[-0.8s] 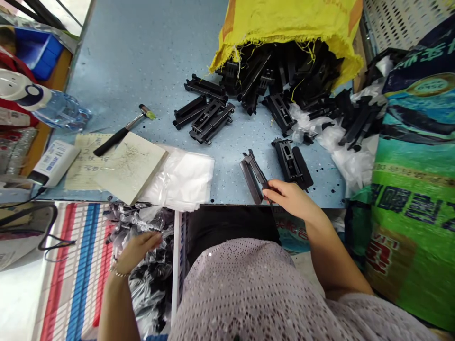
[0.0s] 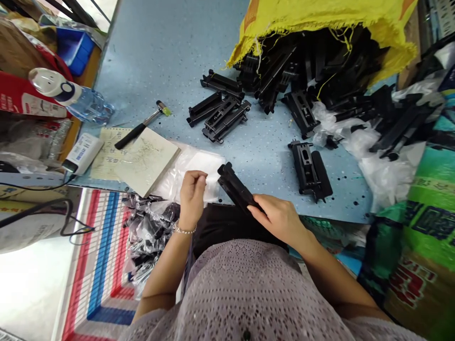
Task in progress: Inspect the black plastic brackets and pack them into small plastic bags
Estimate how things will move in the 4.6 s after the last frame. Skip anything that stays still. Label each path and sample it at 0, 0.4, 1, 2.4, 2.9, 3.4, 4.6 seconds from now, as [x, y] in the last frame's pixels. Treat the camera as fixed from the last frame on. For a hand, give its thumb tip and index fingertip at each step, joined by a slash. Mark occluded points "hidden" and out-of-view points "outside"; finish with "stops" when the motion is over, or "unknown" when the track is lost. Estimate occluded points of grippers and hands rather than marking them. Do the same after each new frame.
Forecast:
black plastic bracket: [237, 189] [245, 182] [224, 188] hidden hidden hidden hidden
black plastic bracket: [302, 168] [302, 168] [302, 168] [305, 169] [252, 170] [213, 170] [219, 163]
left hand: [203, 175]/[208, 174] [208, 179]/[205, 182] [186, 183]/[191, 182] [157, 244]/[144, 250] [195, 190]/[192, 189] [201, 194]/[193, 178] [186, 186]/[185, 185]
right hand: [251, 206]/[250, 206] [254, 196]/[250, 202] [231, 198]/[234, 205] [310, 154]/[294, 149] [268, 175]/[273, 170] [221, 191]/[213, 186] [229, 178]/[218, 178]

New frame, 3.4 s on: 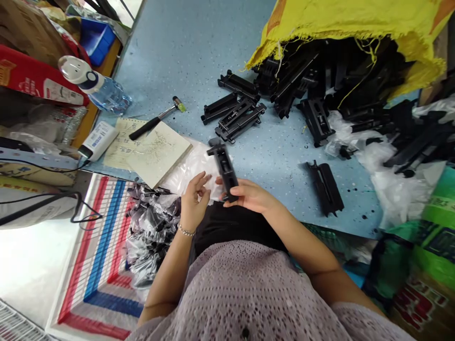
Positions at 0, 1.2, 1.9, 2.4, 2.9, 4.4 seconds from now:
black plastic bracket: [225, 169] [231, 162] [230, 174] [147, 238] hidden hidden
black plastic bracket: [326, 188] [326, 188] [326, 188] [326, 188] [268, 172] [228, 189]
small clear plastic bag: [199, 174] [204, 177] [222, 172] [158, 232] hidden hidden
left hand: [209, 191]/[203, 175] [195, 182]/[195, 181] [214, 199]/[229, 185] [147, 248]/[155, 226] [178, 221]/[180, 219] [201, 186]/[207, 164]
right hand: [231, 191]/[222, 184] [239, 179]/[228, 178] [234, 191]/[231, 174] [282, 202]/[272, 185] [277, 192]/[262, 193] [241, 204]/[236, 189]

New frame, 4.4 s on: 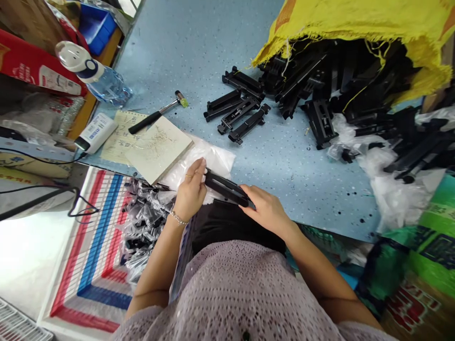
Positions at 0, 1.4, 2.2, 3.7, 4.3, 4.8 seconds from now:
black plastic bracket: [249, 124] [249, 123] [259, 180] [281, 175] [304, 185] [304, 185]
black plastic bracket: [321, 123] [321, 123] [321, 123] [257, 158] [266, 181] [266, 181]
black plastic bracket: hidden hidden hidden hidden [276, 134] [259, 156]
black plastic bracket: hidden hidden hidden hidden [288, 102] [273, 121]
right hand: [241, 204]/[237, 188] [240, 133]/[238, 128] [265, 163]/[265, 173] [264, 169]/[266, 181] [296, 139]/[283, 132] [274, 117]/[270, 132]

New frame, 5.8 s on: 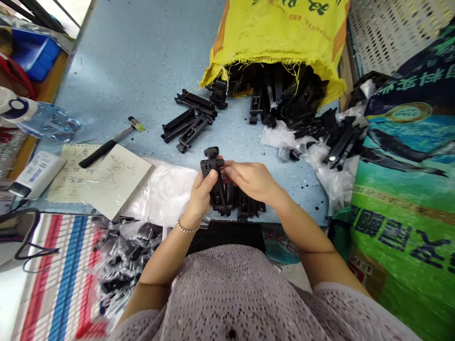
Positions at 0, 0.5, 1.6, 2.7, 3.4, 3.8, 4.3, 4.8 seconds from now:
black plastic bracket: [215, 178] [202, 183] [232, 178] stops
black plastic bracket: [193, 133] [193, 133] [194, 177] [203, 174] [230, 177] [222, 198] [187, 135] [205, 151]
small clear plastic bag: hidden hidden hidden hidden [222, 223] [206, 215] [180, 190] [187, 168]
left hand: [214, 168]/[223, 157] [196, 162]/[205, 159] [201, 178]/[191, 157] [187, 170]/[197, 162] [228, 219]/[213, 220] [191, 186]/[195, 196] [179, 178]/[178, 181] [179, 173]/[184, 169]
right hand: [225, 168]/[227, 177] [208, 212]/[217, 211] [198, 160]/[211, 174] [212, 201]/[213, 181] [235, 199]/[232, 187] [239, 224]/[226, 210] [204, 171]/[201, 155] [209, 172]/[204, 167]

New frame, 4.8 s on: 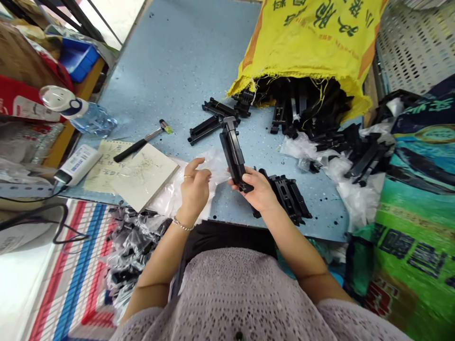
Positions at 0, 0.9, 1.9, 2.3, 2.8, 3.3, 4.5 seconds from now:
black plastic bracket: [253, 184] [253, 184] [229, 175] [237, 162] [218, 177] [226, 180] [220, 183]
black plastic bracket: [235, 156] [225, 179] hidden hidden hidden hidden hidden
small clear plastic bag: [213, 170] [222, 177] hidden hidden hidden hidden hidden
small clear plastic bag: hidden hidden hidden [201, 190] [198, 193] [198, 194] [214, 181]
left hand: [206, 174]/[211, 171] [220, 212]/[236, 199] [161, 241]/[160, 245] [204, 194]/[204, 197] [197, 195]/[200, 198] [183, 197]/[193, 186] [211, 214]/[224, 205]
right hand: [237, 176]/[230, 170] [230, 204]/[230, 195] [241, 177]/[240, 169] [243, 188]/[235, 180] [215, 197]/[211, 191] [225, 205]/[215, 194] [227, 199]/[231, 181]

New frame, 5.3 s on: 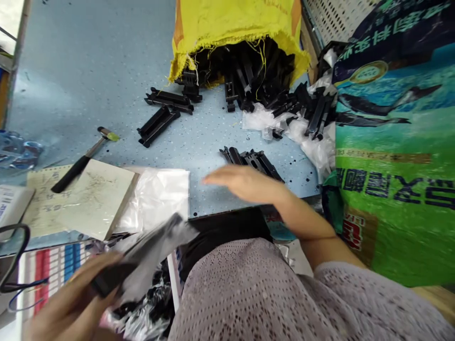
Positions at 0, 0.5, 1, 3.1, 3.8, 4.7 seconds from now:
black plastic bracket: [255, 163] [255, 163] [255, 163] [220, 166] [164, 186] [181, 180]
black plastic bracket: [233, 156] [211, 166] [177, 176] hidden hidden hidden
small clear plastic bag: hidden hidden hidden hidden [171, 201] [180, 180]
right hand: [220, 184]/[198, 187] [223, 156]/[225, 151] [195, 193]/[187, 191] [235, 173]/[230, 162] [183, 199]/[180, 194] [189, 200]/[191, 176]

